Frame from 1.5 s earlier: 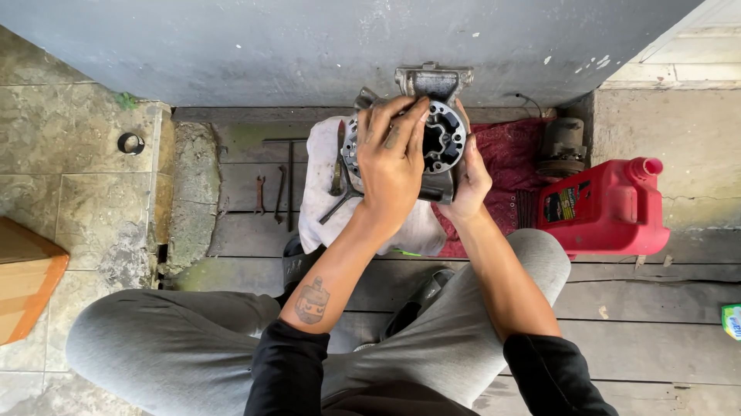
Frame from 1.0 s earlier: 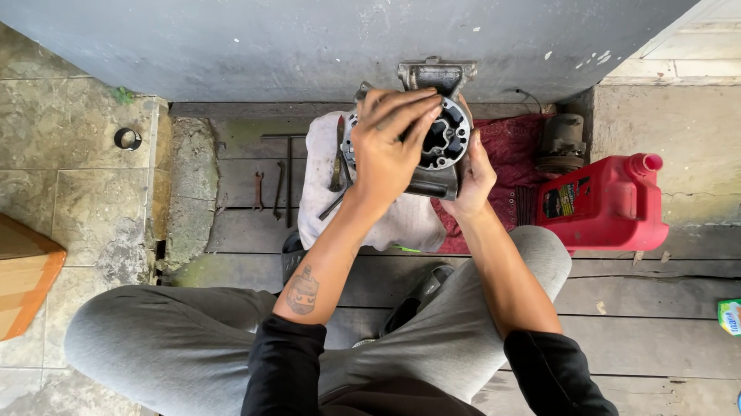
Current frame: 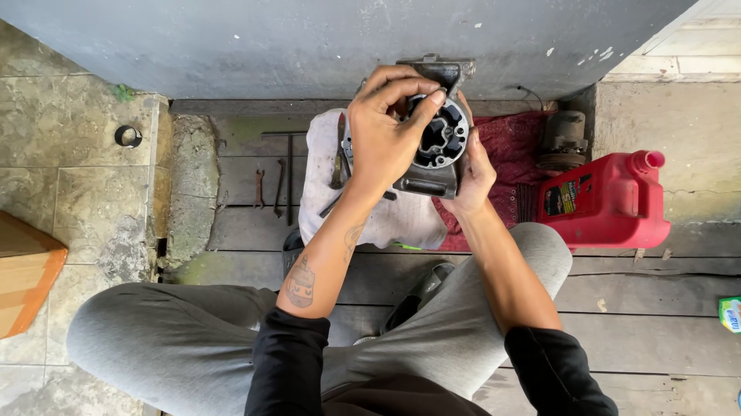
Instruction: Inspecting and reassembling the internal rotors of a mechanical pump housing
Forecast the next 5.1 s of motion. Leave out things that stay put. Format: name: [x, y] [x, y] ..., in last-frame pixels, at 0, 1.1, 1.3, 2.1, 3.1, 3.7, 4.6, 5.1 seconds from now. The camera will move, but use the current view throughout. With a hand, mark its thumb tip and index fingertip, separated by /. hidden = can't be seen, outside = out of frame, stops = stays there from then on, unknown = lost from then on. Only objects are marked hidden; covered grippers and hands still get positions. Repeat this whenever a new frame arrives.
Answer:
left hand: [440, 101]/[435, 91] [446, 101]/[445, 96] [425, 97]/[421, 88] [401, 98]/[398, 95] [416, 104]/[393, 95] [421, 104]/[418, 92] [414, 106]/[406, 105] [432, 105]/[424, 93]
right hand: [473, 131]/[451, 96] [477, 137]/[458, 109] [469, 136]/[458, 92] [469, 142]/[459, 93] [465, 135]/[449, 96] [471, 127]/[440, 121] [471, 135]/[439, 125] [461, 131]/[432, 116]

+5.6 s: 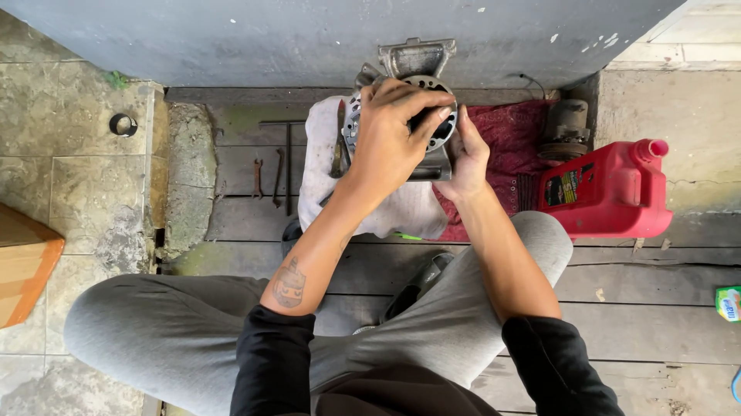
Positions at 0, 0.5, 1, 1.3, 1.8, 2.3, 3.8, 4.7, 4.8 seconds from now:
grey metal pump housing: [420, 112] [417, 116] [415, 120] [403, 124] [369, 130] [370, 135] [361, 120] [368, 127] [367, 126]
left hand: [447, 119]/[452, 101] [443, 111]/[442, 103] [404, 113]/[354, 70] [388, 123]/[383, 104] [357, 126]/[355, 113] [354, 134]/[349, 113] [342, 115]/[347, 106] [356, 126]/[352, 107] [354, 126]/[350, 107]
right hand: [465, 113]/[436, 107] [460, 116]/[425, 106] [454, 113]/[429, 94] [434, 113]/[416, 94] [401, 123]/[408, 112] [402, 124]/[428, 101] [383, 126]/[391, 118] [401, 113]/[410, 109] [399, 112]/[407, 109]

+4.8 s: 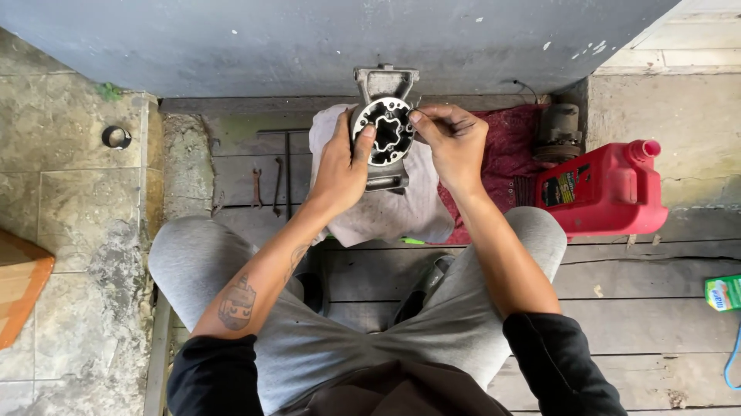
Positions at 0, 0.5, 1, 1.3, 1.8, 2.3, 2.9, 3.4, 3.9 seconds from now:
grey metal pump housing: [383, 129] [370, 119] [374, 122] [375, 120] [377, 124] [367, 120] [359, 115] [363, 117] [371, 123]
left hand: [373, 128]/[365, 111] [354, 116]/[351, 103] [359, 122]/[357, 104] [355, 125]/[360, 111] [357, 126]/[364, 118] [348, 124]/[352, 109] [342, 119]/[343, 103] [346, 120]/[348, 107] [357, 125]/[348, 105]
right hand: [412, 115]/[420, 113] [400, 126]/[407, 121] [407, 124]/[414, 121] [393, 136]/[397, 133] [408, 137]/[413, 132] [396, 141]/[402, 135] [389, 140]/[395, 136] [395, 133]/[402, 130] [408, 122]/[414, 119]

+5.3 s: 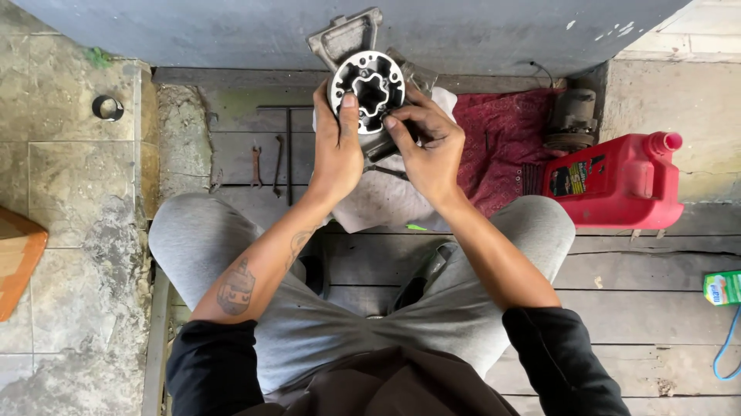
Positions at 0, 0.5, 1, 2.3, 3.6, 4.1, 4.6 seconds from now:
grey metal pump housing: [366, 91] [371, 96] [382, 104] [390, 113] [391, 118] [394, 123] [392, 116]
left hand: [348, 101]/[341, 78] [353, 102]/[351, 86] [366, 109]/[364, 89] [375, 115]/[366, 90] [380, 119]/[375, 98] [382, 121]/[378, 102] [375, 119]/[369, 95]
right hand: [388, 125]/[394, 117] [405, 114]/[408, 109] [400, 115]/[405, 108] [407, 112]/[415, 105] [409, 105]/[414, 103] [413, 114]/[419, 112] [422, 100]/[429, 95]

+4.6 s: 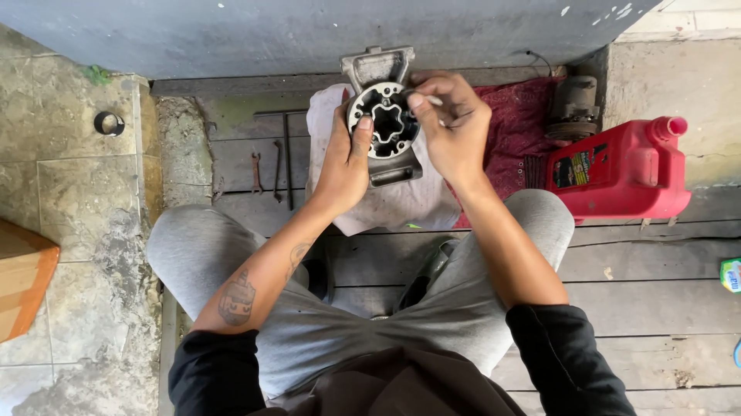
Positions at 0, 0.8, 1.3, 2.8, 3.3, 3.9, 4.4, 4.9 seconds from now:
right hand: [412, 101]/[419, 96] [418, 107]/[422, 100] [412, 109]/[420, 100] [387, 115]/[382, 105] [382, 120]/[372, 117] [371, 129]/[370, 117] [383, 120]/[417, 80] [389, 124]/[421, 83]

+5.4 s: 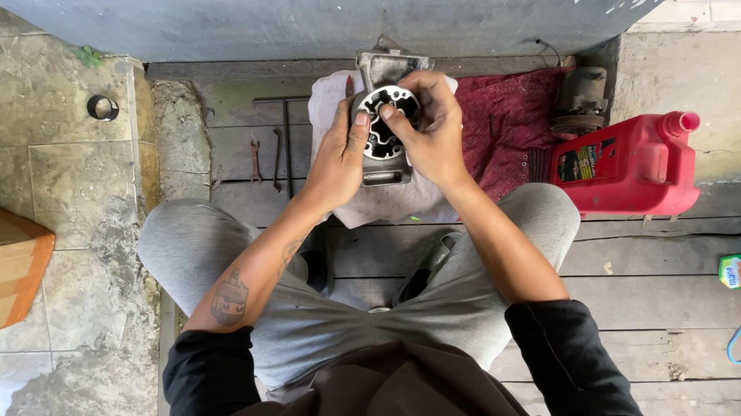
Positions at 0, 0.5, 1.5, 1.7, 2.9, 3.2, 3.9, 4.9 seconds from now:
grey metal pump housing: [387, 119] [386, 118] [377, 118] [373, 115] [368, 104] [371, 103] [363, 104] [370, 101]
left hand: [362, 116]/[368, 98] [362, 115]/[369, 98] [350, 112]/[365, 101] [343, 110]/[360, 96] [338, 104]/[353, 89] [340, 105]/[354, 91] [334, 107]/[347, 89] [344, 106]/[349, 85]
right hand: [384, 110]/[401, 87] [381, 115]/[383, 106] [402, 113]/[407, 108] [408, 115]/[411, 107] [400, 113]/[406, 110] [375, 129]/[375, 119] [364, 140]/[364, 132] [364, 126]/[364, 118]

